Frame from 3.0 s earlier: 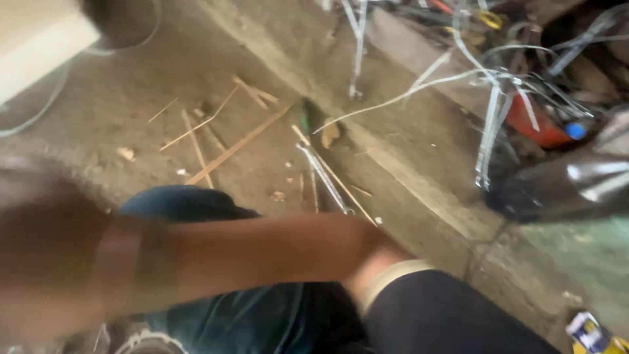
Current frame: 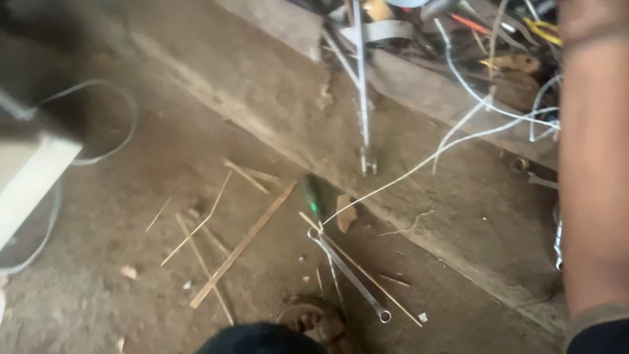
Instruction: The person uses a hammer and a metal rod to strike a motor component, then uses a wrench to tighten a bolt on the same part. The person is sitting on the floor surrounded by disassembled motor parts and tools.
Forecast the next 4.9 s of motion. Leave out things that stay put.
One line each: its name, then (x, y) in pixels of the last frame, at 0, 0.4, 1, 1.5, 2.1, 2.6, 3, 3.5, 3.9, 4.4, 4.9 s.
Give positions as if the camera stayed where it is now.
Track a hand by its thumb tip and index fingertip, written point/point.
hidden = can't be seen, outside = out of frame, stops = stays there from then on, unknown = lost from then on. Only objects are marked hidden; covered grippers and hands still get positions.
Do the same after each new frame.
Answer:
metal pipe rod: hidden (244, 184) outside outside outside outside outside outside outside outside outside
right hand: outside (283, 179)/(271, 181) outside outside outside outside outside outside unknown

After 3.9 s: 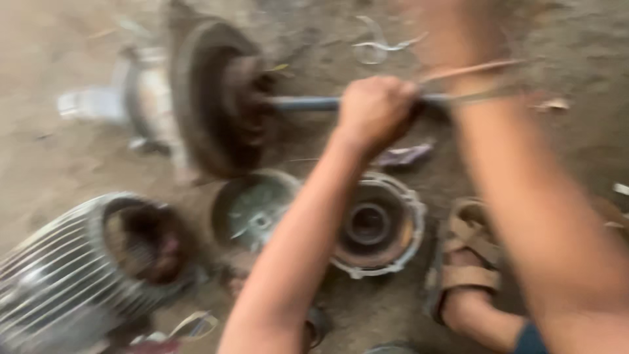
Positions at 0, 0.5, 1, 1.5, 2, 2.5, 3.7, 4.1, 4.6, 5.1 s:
metal pipe rod: (364, 103) (371, 103) (364, 106) (363, 95) (365, 94) (376, 92) (288, 156) (303, 158) (266, 119) (266, 115)
hammer with metal handle: (446, 85) (449, 92) (463, 176) (569, 191) (563, 225) (569, 217) (432, 184) (428, 178) (427, 183) (424, 184)
left hand: (423, 101)/(409, 98) (410, 104)/(405, 99) (395, 118)/(394, 113) (400, 98)/(400, 97) (398, 100)/(398, 100) (411, 99)/(411, 100) (299, 179)/(311, 155) (305, 210)/(302, 173) (275, 138)/(274, 152) (272, 135)/(267, 148)

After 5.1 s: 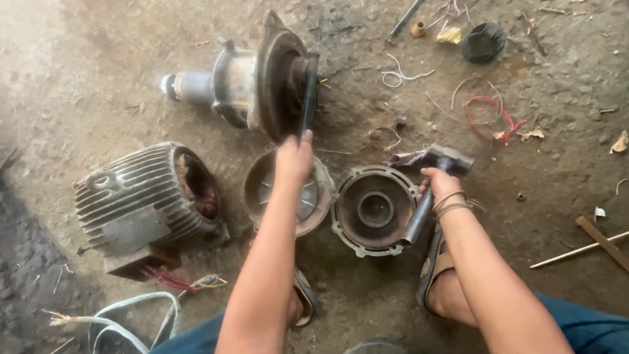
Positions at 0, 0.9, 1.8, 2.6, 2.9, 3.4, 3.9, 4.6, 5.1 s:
metal pipe rod: (308, 113) (308, 112) (317, 132) (322, 127) (328, 116) (309, 101) (320, 119) (316, 127) (316, 109)
hammer with metal handle: (428, 195) (386, 135) (426, 159) (387, 159) (430, 169) (452, 127) (386, 153) (366, 157) (441, 153)
left hand: (310, 127)/(302, 141) (307, 131)/(308, 152) (319, 143)/(312, 156) (321, 143)/(320, 159) (325, 135)/(323, 151) (308, 129)/(307, 148) (320, 138)/(314, 149) (316, 146)/(308, 147) (316, 132)/(313, 146)
right hand: (421, 164)/(424, 174) (382, 104)/(383, 112) (424, 134)/(426, 134) (379, 137)/(378, 131) (427, 136)/(432, 141) (471, 78)/(471, 91) (377, 137)/(381, 133) (354, 139)/(357, 146) (435, 124)/(438, 122)

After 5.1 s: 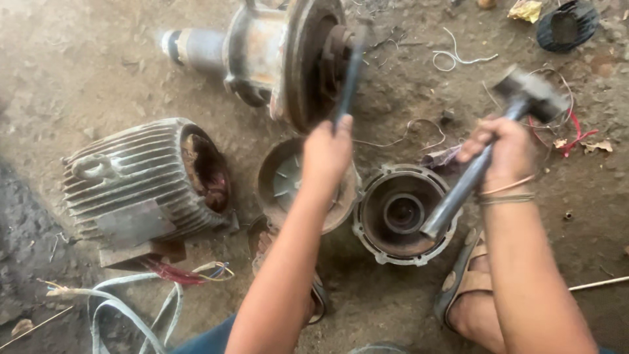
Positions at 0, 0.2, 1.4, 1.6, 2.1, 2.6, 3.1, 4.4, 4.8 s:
metal pipe rod: (347, 88) (342, 82) (343, 105) (342, 106) (338, 82) (337, 79) (342, 109) (335, 93) (350, 112)
hammer with metal handle: (486, 155) (534, 143) (550, 146) (376, 174) (547, 148) (391, 135) (496, 166) (379, 140) (465, 172)
left hand: (345, 118)/(338, 131) (338, 114)/(333, 133) (339, 131)/(337, 142) (339, 129)/(332, 144) (337, 115)/(328, 133) (335, 117)/(330, 132) (342, 131)/(333, 134) (337, 117)/(329, 134) (349, 128)/(339, 140)
right hand: (486, 121)/(489, 119) (558, 100)/(561, 102) (596, 113)/(586, 123) (369, 154)/(378, 155) (568, 112)/(568, 115) (378, 133)/(381, 124) (504, 139)/(509, 145) (363, 123)/(369, 127) (460, 134)/(467, 141)

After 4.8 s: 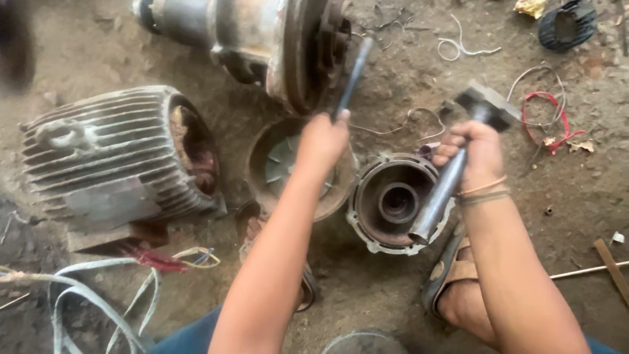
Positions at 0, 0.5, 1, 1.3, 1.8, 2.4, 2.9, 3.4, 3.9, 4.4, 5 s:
metal pipe rod: (347, 93) (342, 82) (351, 72) (336, 55) (344, 78) (328, 85) (325, 93) (331, 61) (330, 66) (337, 91) (320, 88)
hammer with metal handle: (457, 162) (496, 139) (472, 166) (536, 149) (447, 158) (534, 165) (360, 157) (531, 149) (371, 127) (479, 169) (375, 169)
left hand: (345, 110)/(333, 122) (339, 104)/(329, 119) (343, 100)/(335, 114) (330, 90)/(329, 116) (337, 105)/(328, 122) (325, 107)/(320, 127) (322, 115)/(318, 142) (324, 91)/(316, 115) (321, 88)/(316, 110) (333, 107)/(322, 123) (314, 106)/(304, 120)
right hand: (456, 124)/(462, 131) (518, 103)/(507, 118) (474, 131)/(478, 140) (591, 99)/(586, 119) (444, 133)/(453, 141) (547, 133)/(549, 135) (358, 129)/(364, 128) (553, 108)/(553, 116) (351, 105)/(357, 99) (482, 138)/(481, 143) (368, 138)/(369, 143)

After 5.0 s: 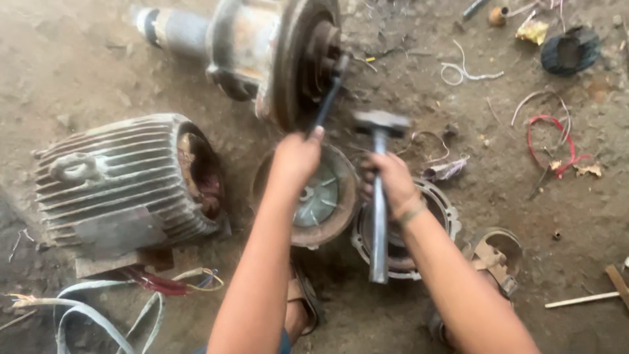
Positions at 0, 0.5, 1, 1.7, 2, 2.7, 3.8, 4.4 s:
metal pipe rod: (324, 108) (322, 72) (320, 86) (435, 145) stops
hammer with metal handle: (379, 187) (538, 161) (402, 168) (553, 150) stops
motor rotor assembly with flange and impeller: (258, 51) (258, 51) (258, 51) (257, 37) (258, 39) (260, 39) (268, 47) (258, 37)
left hand: (319, 127)/(308, 140) (316, 100)/(304, 121) (313, 117)/(302, 133) outside (306, 23)/outside (306, 22)/outside (302, 18)/outside (307, 13)/outside
right hand: (372, 159)/(373, 163) (573, 125)/(575, 127) (395, 147)/(405, 149) (381, 80)/(395, 68) (331, 23)/(326, 22) (317, 111)/(317, 77) (351, 20)/(355, 68) (336, 104)/(324, 56)

